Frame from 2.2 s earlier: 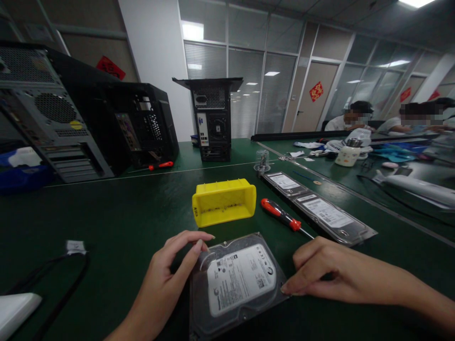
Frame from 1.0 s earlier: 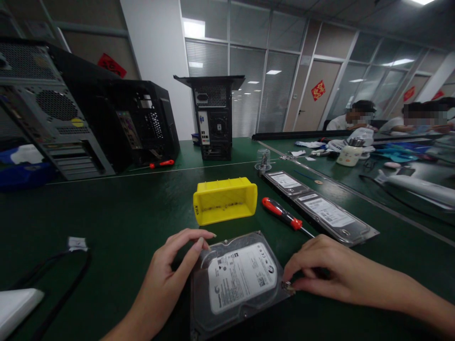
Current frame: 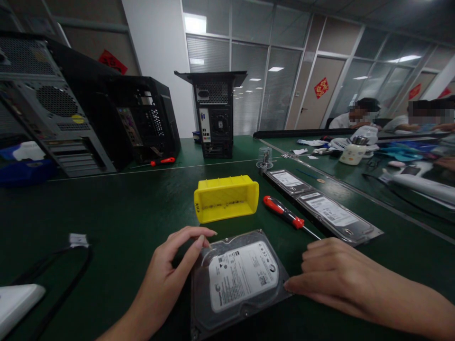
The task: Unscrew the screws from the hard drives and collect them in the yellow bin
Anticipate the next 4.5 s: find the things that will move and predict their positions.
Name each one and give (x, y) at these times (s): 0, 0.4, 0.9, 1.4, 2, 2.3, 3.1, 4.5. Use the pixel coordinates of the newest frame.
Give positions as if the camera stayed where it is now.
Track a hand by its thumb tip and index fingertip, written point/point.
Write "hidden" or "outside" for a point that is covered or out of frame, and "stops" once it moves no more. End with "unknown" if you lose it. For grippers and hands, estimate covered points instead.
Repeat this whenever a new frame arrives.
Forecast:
red and black screwdriver: (286, 213) (286, 213) (286, 213) (286, 213) (286, 213) (286, 213) (286, 213) (342, 188)
left hand: (203, 237)/(212, 237) (203, 237)/(213, 237) (203, 238)/(212, 238) (202, 239)/(212, 238) (202, 238)/(212, 238) (202, 238)/(212, 238) (203, 238)/(213, 238) (297, 314)/(295, 281)
right hand: (303, 294)/(288, 296) (306, 297)/(288, 298) (305, 295)/(284, 295) (305, 296)/(285, 293) (304, 293)/(284, 289) (303, 291)/(288, 291) (305, 276)/(284, 259) (330, 207)/(312, 195)

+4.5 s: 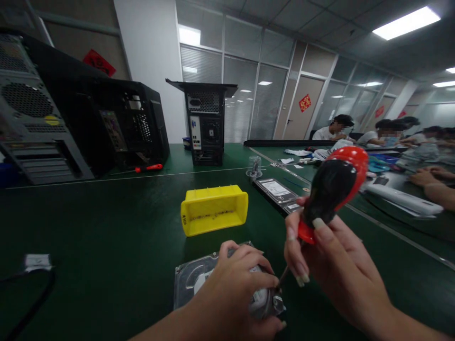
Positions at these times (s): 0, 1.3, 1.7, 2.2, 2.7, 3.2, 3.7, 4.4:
red and black screwdriver: (323, 204) (303, 210) (321, 223) (322, 219) (320, 221) (313, 220) (288, 211) (324, 201)
right hand: (314, 223)/(297, 211) (299, 227)/(281, 209) (300, 267)/(289, 233) (316, 251)/(274, 231) (301, 268)/(287, 266) (298, 263)/(274, 257) (287, 242)/(265, 242) (325, 215)/(316, 213)

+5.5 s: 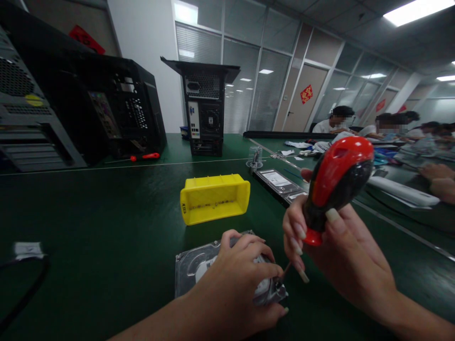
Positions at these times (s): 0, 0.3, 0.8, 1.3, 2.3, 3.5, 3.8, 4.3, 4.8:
red and black screwdriver: (331, 194) (343, 198) (338, 194) (341, 199) (345, 197) (351, 206) (359, 209) (348, 208) (348, 205)
right hand: (320, 213)/(313, 213) (320, 213)/(315, 227) (329, 210)/(304, 170) (343, 206)/(313, 196) (377, 214)/(325, 220) (378, 215)/(310, 204) (398, 231)/(321, 200) (366, 222)/(313, 206) (344, 226)/(320, 220)

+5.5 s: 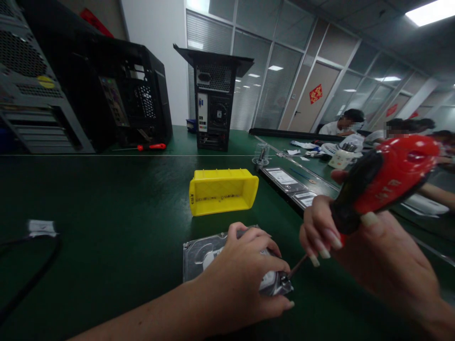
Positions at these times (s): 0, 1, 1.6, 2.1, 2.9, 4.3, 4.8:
red and black screwdriver: (366, 194) (379, 206) (358, 191) (367, 189) (405, 185) (408, 203) (378, 198)
hard drive with white label: (235, 278) (235, 279) (234, 278) (235, 278) (243, 275) (241, 276) (238, 279)
left hand: (295, 313)/(292, 285) (294, 317)/(293, 280) (294, 316)/(293, 282) (295, 314)/(294, 283) (300, 285)/(302, 298) (285, 278)/(299, 277) (299, 282)/(305, 279)
right hand: (368, 216)/(339, 192) (358, 242)/(325, 215) (347, 215)/(322, 198) (360, 209)/(330, 194) (388, 204)/(358, 190) (405, 238)/(350, 214) (383, 224)/(330, 217)

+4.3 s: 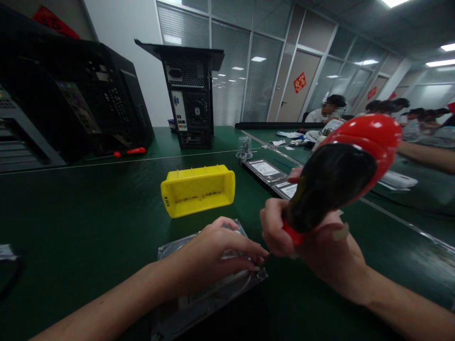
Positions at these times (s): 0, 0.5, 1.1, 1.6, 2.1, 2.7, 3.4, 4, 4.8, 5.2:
red and black screwdriver: (328, 185) (304, 183) (298, 181) (315, 184) (327, 174) (331, 170) (318, 175) (318, 174) (344, 180) (339, 180)
left hand: (255, 269)/(267, 266) (265, 271)/(271, 267) (250, 272)/(255, 256) (256, 282)/(261, 269) (259, 273)/(262, 278) (261, 276)/(263, 271) (260, 271)/(245, 275) (259, 274)/(256, 278) (258, 276)/(254, 274) (260, 297)/(264, 265)
right hand: (323, 220)/(286, 202) (309, 208)/(266, 207) (302, 213)/(260, 200) (317, 184)/(296, 193) (315, 174)/(315, 195) (313, 173)/(315, 193) (303, 180)/(309, 203) (304, 179)/(310, 201) (332, 197)/(315, 206) (329, 198)/(311, 208)

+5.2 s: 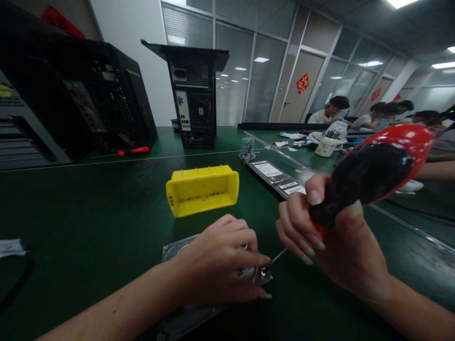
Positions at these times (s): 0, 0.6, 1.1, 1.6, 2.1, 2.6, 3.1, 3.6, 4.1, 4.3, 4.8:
red and black screwdriver: (355, 185) (346, 188) (335, 184) (330, 180) (333, 187) (336, 186) (345, 187) (342, 187) (342, 187) (340, 188) (327, 184)
hard drive with white label: (215, 274) (215, 275) (215, 276) (213, 276) (212, 275) (212, 272) (212, 273) (213, 273) (213, 273) (212, 273) (206, 261)
small metal screw: (264, 272) (263, 273) (264, 275) (259, 277) (257, 273) (255, 268) (251, 265) (251, 267) (251, 268) (251, 270) (245, 256)
left hand: (266, 299)/(270, 266) (263, 311)/(274, 270) (265, 312)/(274, 274) (265, 312)/(274, 274) (264, 311)/(277, 274) (264, 311)/(273, 274) (264, 311)/(271, 275) (265, 313)/(277, 272) (258, 316)/(276, 271) (247, 318)/(273, 261) (242, 290)/(264, 252)
right hand: (345, 203)/(325, 212) (334, 210)/(313, 210) (311, 211)/(292, 191) (315, 205)/(294, 176) (317, 213)/(292, 184) (321, 214)/(294, 183) (326, 218)/(301, 183) (321, 219)/(295, 184) (322, 221)/(295, 185) (320, 220)/(292, 184) (300, 209)/(282, 180)

